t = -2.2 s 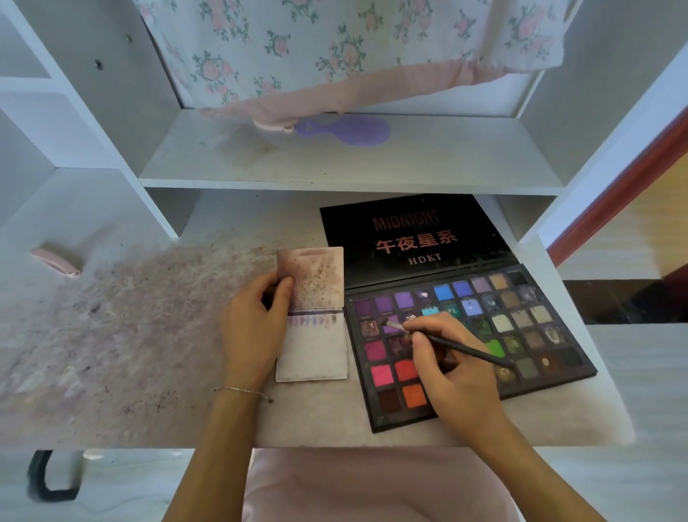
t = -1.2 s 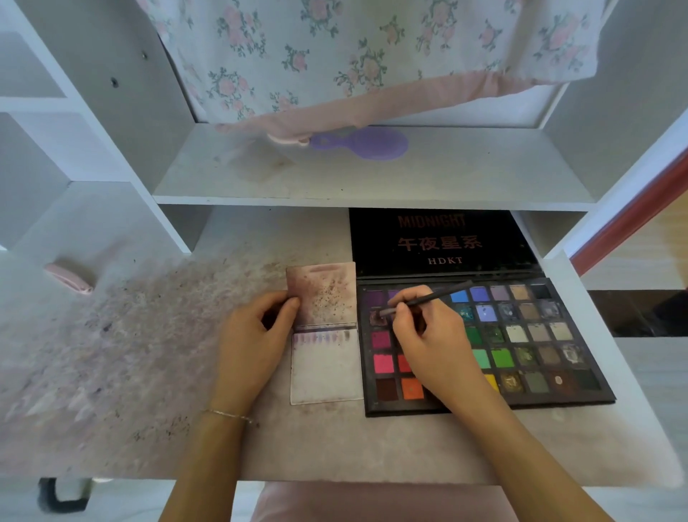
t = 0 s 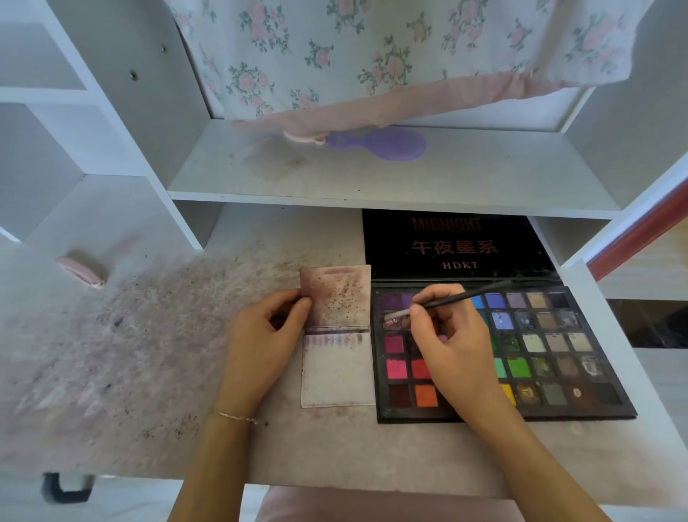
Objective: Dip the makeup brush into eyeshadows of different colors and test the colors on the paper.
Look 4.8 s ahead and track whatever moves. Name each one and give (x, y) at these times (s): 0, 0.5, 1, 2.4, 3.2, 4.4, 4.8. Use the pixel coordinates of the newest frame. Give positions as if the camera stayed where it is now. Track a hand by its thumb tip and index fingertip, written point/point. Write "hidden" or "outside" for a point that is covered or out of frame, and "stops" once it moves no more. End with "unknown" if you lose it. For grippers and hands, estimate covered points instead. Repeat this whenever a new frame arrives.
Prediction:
black makeup brush: (445, 300) (360, 336) (356, 339) (355, 341) (489, 322) (475, 324) (378, 335)
right hand: (406, 304)/(409, 303) (332, 340)/(332, 345) (329, 345)/(326, 348) (329, 346)/(325, 348) (449, 308)/(445, 306) (434, 317)/(430, 321) (346, 335)/(343, 337)

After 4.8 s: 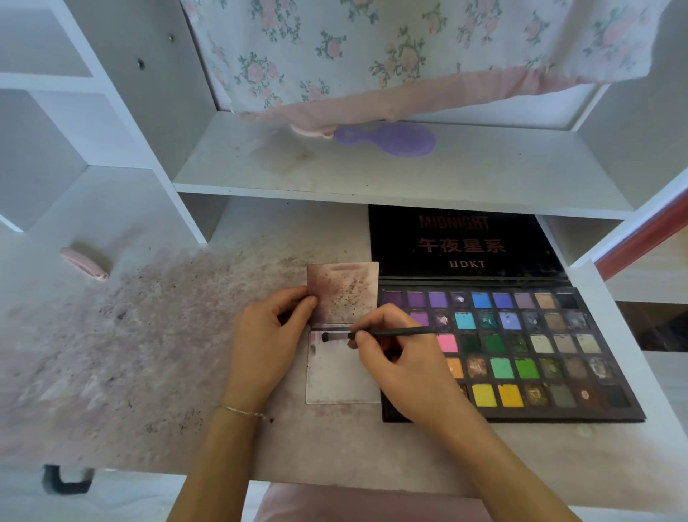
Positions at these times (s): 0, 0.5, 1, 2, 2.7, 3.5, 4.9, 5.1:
black makeup brush: (385, 333) (371, 338) (371, 340) (371, 341) (490, 317) (500, 315) (389, 329) (383, 334)
right hand: (353, 332)/(350, 335) (343, 339)/(341, 345) (344, 342)/(342, 347) (344, 344)/(342, 350) (453, 305)/(445, 300) (467, 311)/(462, 321) (361, 329)/(365, 333) (356, 332)/(359, 338)

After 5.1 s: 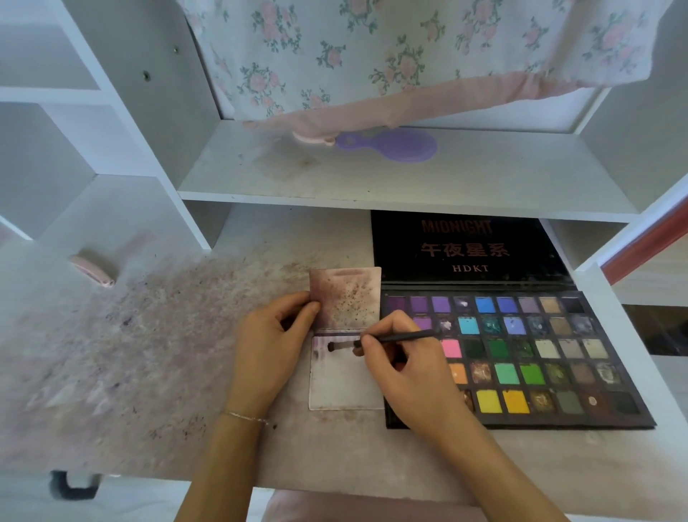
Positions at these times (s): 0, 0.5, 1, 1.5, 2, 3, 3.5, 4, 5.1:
black makeup brush: (385, 339) (380, 343) (377, 344) (377, 343) (378, 340) (552, 329) (533, 328) (530, 324) (391, 340)
right hand: (358, 337)/(361, 344) (353, 343)/(356, 351) (352, 343)/(357, 352) (353, 344)/(356, 352) (352, 340)/(355, 348) (517, 311)/(504, 322) (502, 316)/(497, 326) (498, 311)/(493, 324) (365, 338)/(365, 345)

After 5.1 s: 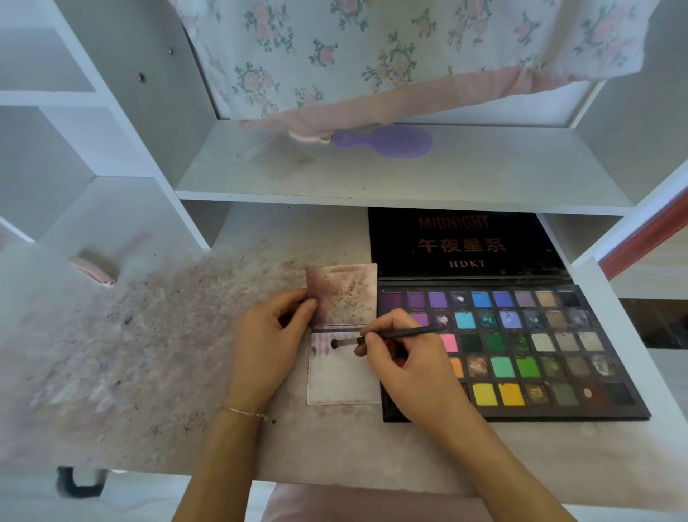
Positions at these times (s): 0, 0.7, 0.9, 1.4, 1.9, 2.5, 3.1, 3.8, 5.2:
black makeup brush: (387, 335) (380, 338) (381, 341) (381, 339) (381, 339) (410, 325) (569, 310) (542, 301) (459, 309)
right hand: (362, 333)/(361, 341) (357, 339)/(356, 344) (357, 341)/(356, 347) (358, 340)/(355, 346) (357, 338)/(356, 345) (387, 320)/(371, 318) (524, 302)/(518, 297) (505, 303)/(506, 314) (423, 310)/(426, 316)

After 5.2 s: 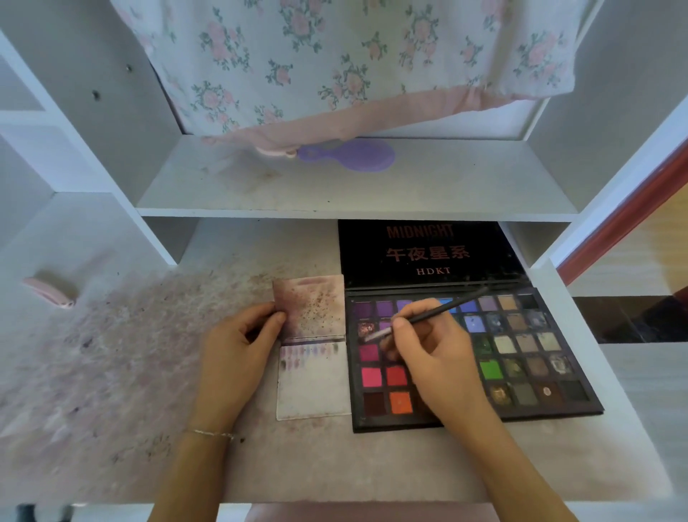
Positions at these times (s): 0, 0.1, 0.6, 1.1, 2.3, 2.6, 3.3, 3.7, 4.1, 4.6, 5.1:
black makeup brush: (421, 316) (392, 327) (358, 346) (355, 351) (354, 349) (375, 337) (546, 347) (570, 321) (543, 313) (541, 316) (536, 315)
left hand: (280, 313)/(289, 302) (278, 314)/(288, 300) (280, 313)/(288, 300) (279, 313)/(286, 301) (280, 312)/(288, 299) (279, 312)/(288, 299) (281, 307)/(283, 295) (295, 306)/(295, 292) stops
right hand: (388, 319)/(389, 325) (357, 332)/(359, 336) (324, 350)/(326, 354) (324, 356)/(324, 361) (323, 353)/(325, 359) (341, 338)/(335, 338) (493, 329)/(489, 324) (525, 309)/(522, 314) (505, 315)/(502, 316) (502, 316)/(500, 314) (493, 315)/(492, 320)

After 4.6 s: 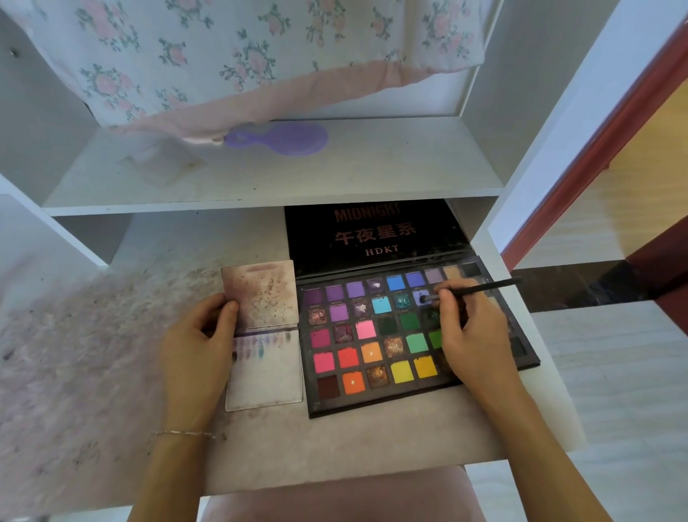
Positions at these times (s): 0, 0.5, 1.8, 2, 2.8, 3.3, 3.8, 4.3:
black makeup brush: (471, 290) (460, 290) (309, 340) (307, 338) (308, 339) (339, 329) (459, 318) (495, 308)
right hand: (436, 292)/(434, 291) (423, 292)/(418, 298) (281, 343)/(280, 350) (279, 340)/(278, 347) (279, 341)/(278, 348) (309, 324)/(291, 313) (419, 302)/(412, 299) (467, 296)/(468, 289)

